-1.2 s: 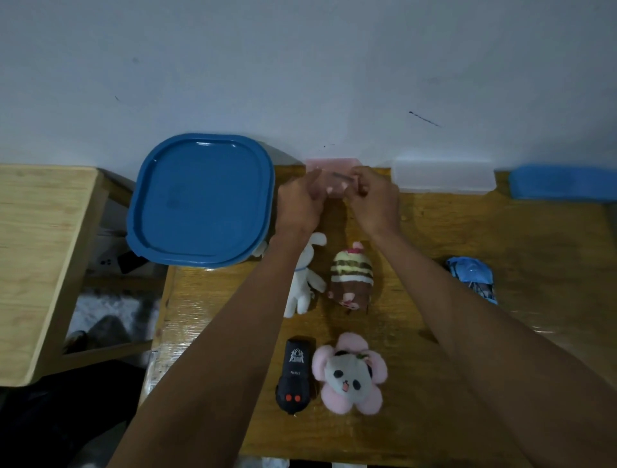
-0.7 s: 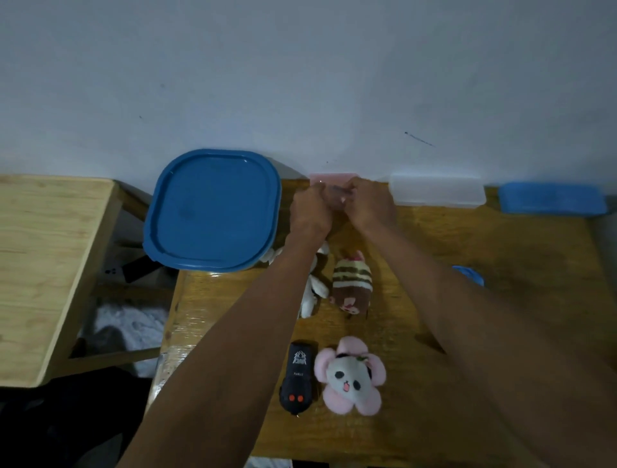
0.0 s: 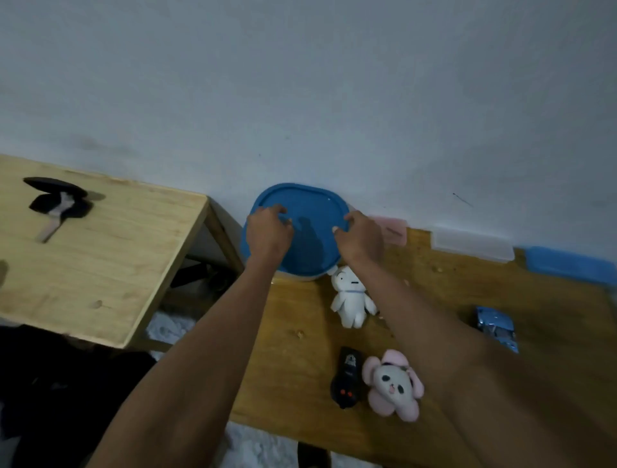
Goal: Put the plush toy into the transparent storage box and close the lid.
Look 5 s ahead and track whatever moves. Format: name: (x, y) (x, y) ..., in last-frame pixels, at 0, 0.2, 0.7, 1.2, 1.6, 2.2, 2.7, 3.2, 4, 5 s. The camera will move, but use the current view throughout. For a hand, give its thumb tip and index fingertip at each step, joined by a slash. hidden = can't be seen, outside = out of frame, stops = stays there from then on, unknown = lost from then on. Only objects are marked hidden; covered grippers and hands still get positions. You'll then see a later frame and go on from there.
blue plastic lid: (297, 230) (299, 229) (299, 231) (276, 261) (263, 351) (271, 363) stops
white dog plush: (352, 295) (352, 295) (352, 295) (352, 295) (352, 295) (352, 295) (357, 291) (385, 248) (290, 217) (289, 217)
striped brown cake plush: (398, 303) (398, 303) (398, 303) (398, 303) (398, 303) (398, 303) (397, 300) (420, 261) (318, 221) (321, 220)
left hand: (288, 216)/(283, 209) (257, 224)/(255, 214) (246, 232)/(249, 219) (212, 276)/(216, 253) (197, 378)/(205, 350) (266, 338)/(256, 319) (363, 309)/(354, 277) (385, 272)/(387, 238) (289, 226)/(290, 208) (339, 293)/(333, 277)
right hand: (335, 224)/(345, 216) (329, 239)/(343, 225) (342, 240)/(346, 222) (328, 282)/(333, 253) (313, 370)/(312, 342) (342, 339)/(347, 327) (389, 309)/(409, 284) (407, 273)/(433, 246) (311, 226)/(329, 206) (390, 296)/(398, 278)

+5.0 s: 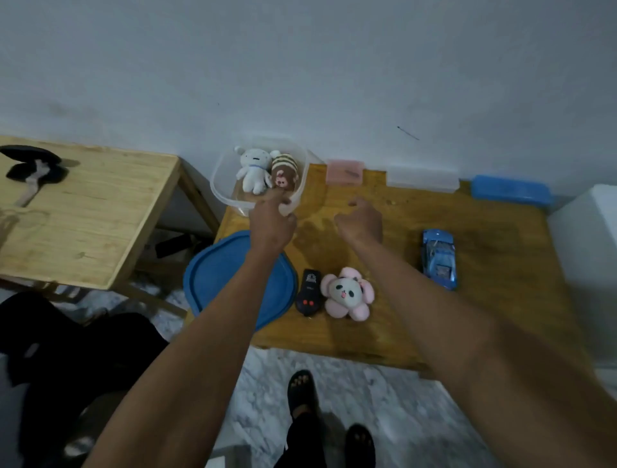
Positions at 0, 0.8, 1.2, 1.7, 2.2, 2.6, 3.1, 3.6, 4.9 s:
blue plastic lid: (238, 281) (238, 281) (238, 281) (238, 281) (238, 281) (238, 281) (242, 284) (235, 278) (261, 171)
pink flower plush: (347, 294) (350, 284) (321, 204) (268, 164) (268, 183) (267, 186) (268, 188) (268, 188) hidden
black remote with red buttons: (309, 291) (319, 277) (284, 203) (241, 168) (248, 182) (241, 185) (238, 188) (238, 188) hidden
left hand: (294, 216)/(289, 204) (329, 289)/(322, 267) (303, 219)/(277, 180) (252, 181)/(240, 148) (258, 194)/(249, 169) (244, 172)/(231, 158) (210, 265)/(186, 257) (231, 285)/(189, 262) (250, 173)/(229, 152)
right hand: (339, 214)/(347, 201) (342, 287)/(368, 259) (313, 207)/(333, 182) (262, 164)/(282, 147) (265, 183)/(278, 165) (264, 169)/(277, 157) (263, 252)/(279, 236) (258, 275)/(275, 232) (275, 178)/(304, 157)

